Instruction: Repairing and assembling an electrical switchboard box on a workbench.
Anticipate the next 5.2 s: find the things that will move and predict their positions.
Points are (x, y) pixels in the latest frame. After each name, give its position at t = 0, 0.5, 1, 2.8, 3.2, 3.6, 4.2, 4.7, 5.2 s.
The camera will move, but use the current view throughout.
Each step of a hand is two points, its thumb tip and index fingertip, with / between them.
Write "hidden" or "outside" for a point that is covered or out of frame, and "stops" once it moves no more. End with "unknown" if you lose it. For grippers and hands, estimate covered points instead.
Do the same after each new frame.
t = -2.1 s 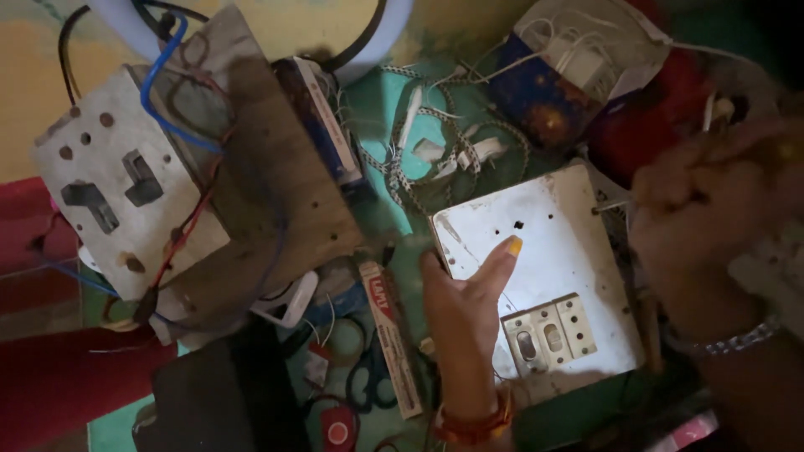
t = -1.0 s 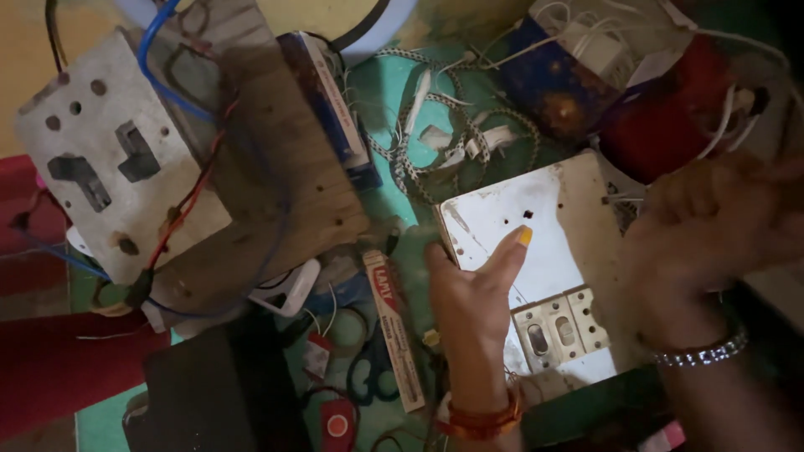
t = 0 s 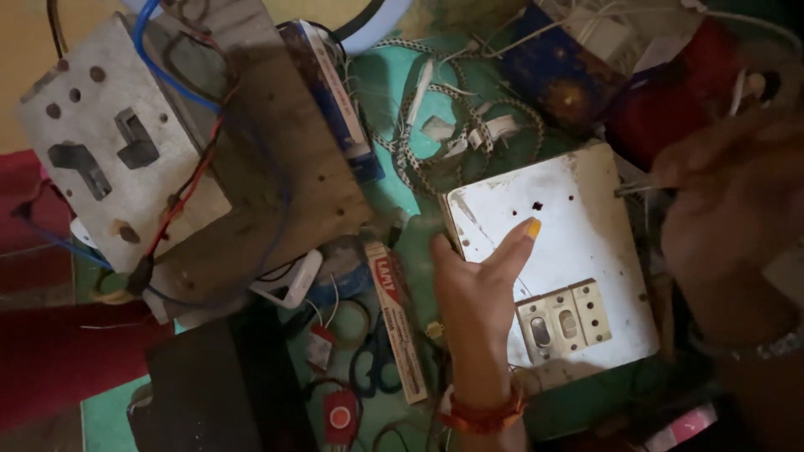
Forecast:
white switchboard box with wooden sides: (550, 270) (548, 269) (555, 270) (558, 274) (564, 275) (558, 279) (568, 283) stops
yellow-handled screwdriver: (703, 180) (710, 191) (724, 149) (731, 199) (753, 216) (776, 233) (776, 246) (785, 246) (780, 234)
left hand: (522, 232)/(476, 221) (521, 236)/(458, 225) (529, 234)/(481, 221) (536, 241)/(486, 224) (542, 239)/(489, 228) (541, 235)/(487, 232) (549, 239)/(486, 239) stops
right hand: outside/(797, 158) (778, 194)/(734, 202) (766, 149)/(708, 145) outside/(780, 181) unknown

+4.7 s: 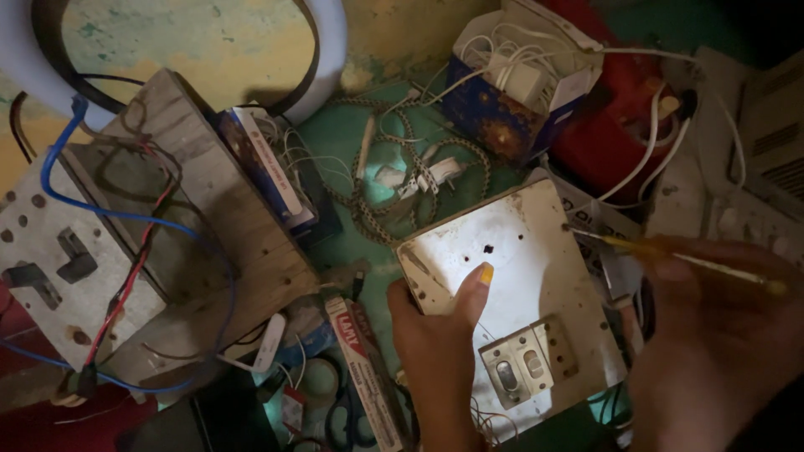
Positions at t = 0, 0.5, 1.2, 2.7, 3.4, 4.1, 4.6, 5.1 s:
yellow-handled screwdriver: (676, 257) (672, 246) (675, 242) (652, 201) (653, 227) (651, 229) (658, 229) (645, 240)
left hand: (483, 272)/(434, 277) (481, 270)/(433, 275) (483, 270)/(437, 278) (479, 279)/(444, 267) (488, 268)/(427, 270) (495, 265)/(422, 273) (488, 267)/(411, 278) (480, 270)/(425, 271)
right hand: (681, 268)/(715, 246) (677, 256)/(691, 229) (667, 242)/(697, 228) (647, 240)/(630, 222) (650, 210)/(663, 247) (657, 261)/(653, 231) (657, 248)/(640, 221) (651, 249)/(646, 246)

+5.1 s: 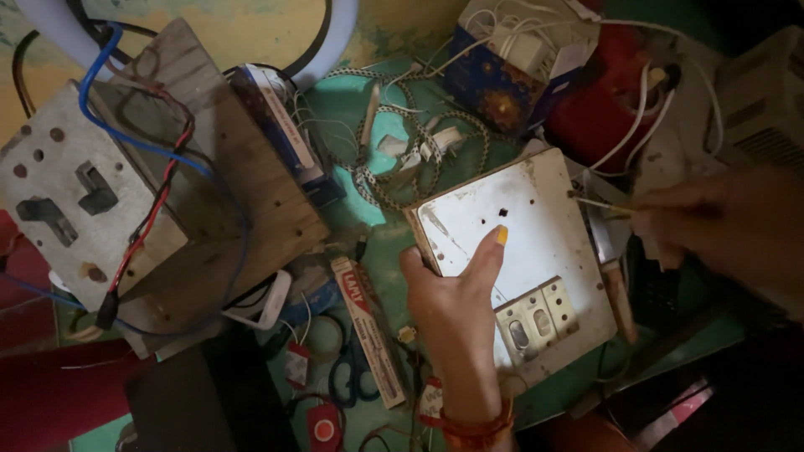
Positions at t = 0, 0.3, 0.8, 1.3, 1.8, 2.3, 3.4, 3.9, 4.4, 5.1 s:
yellow-handled screwdriver: (641, 212) (641, 213) (641, 209) (641, 205) (649, 209) (641, 216) (645, 193) hidden hidden (651, 195)
left hand: (496, 234)/(436, 239) (494, 235)/(427, 242) (498, 241)/(425, 242) (503, 237)/(424, 246) (495, 241)/(449, 238) (495, 241)/(441, 238) (501, 240)/(425, 238) (508, 233)/(455, 243) (503, 233)/(443, 233) (511, 232)/(441, 235)
right hand: (647, 220)/(641, 219) (643, 216)/(638, 220) (646, 220)/(639, 210) (669, 249)/(626, 196) (655, 218)/(643, 203) (650, 222)/(636, 211) (648, 204)/(657, 218) unknown

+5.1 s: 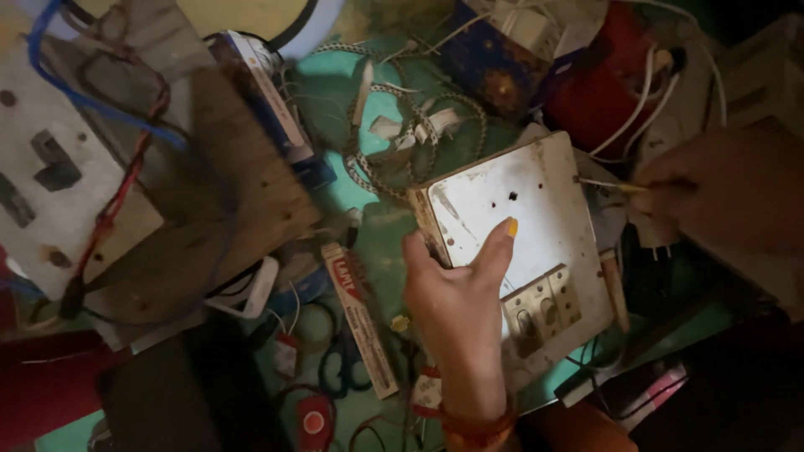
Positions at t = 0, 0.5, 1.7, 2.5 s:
left hand: (507, 226)/(431, 228) (509, 226)/(428, 226) (511, 226)/(417, 229) (508, 231)/(454, 236)
right hand: (644, 202)/(656, 208) (629, 205)/(641, 200) (649, 194)/(644, 167) (585, 193)/(602, 203)

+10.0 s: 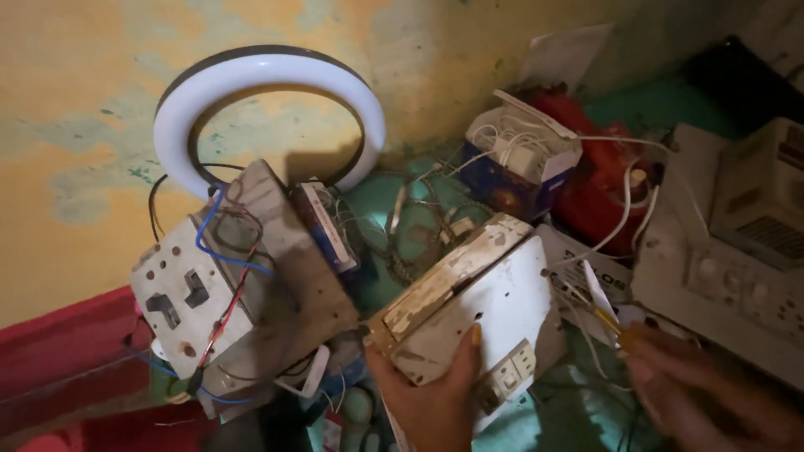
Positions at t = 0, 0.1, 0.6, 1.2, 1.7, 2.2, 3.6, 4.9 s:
white switchboard box with wooden sides: (471, 320) (473, 317) (474, 322) (473, 320) (475, 316) (481, 332) (490, 324) (481, 326)
yellow-handled screwdriver: (618, 329) (619, 330) (615, 336) (610, 336) (609, 326) (627, 309) (626, 308) (637, 319)
left hand: (472, 332)/(410, 315) (472, 332)/(410, 315) (476, 334)/(411, 316) (474, 334)/(411, 318) (483, 335)/(415, 316) (502, 352)/(430, 321) (509, 348)/(432, 325) (501, 346)/(431, 320)
right hand: (739, 375)/(714, 347) (657, 381)/(636, 352) (647, 385)/(630, 350) (638, 361)/(641, 350) (629, 336)/(613, 324) (639, 305)/(644, 338) (653, 360)/(642, 297) (631, 303)/(606, 316)

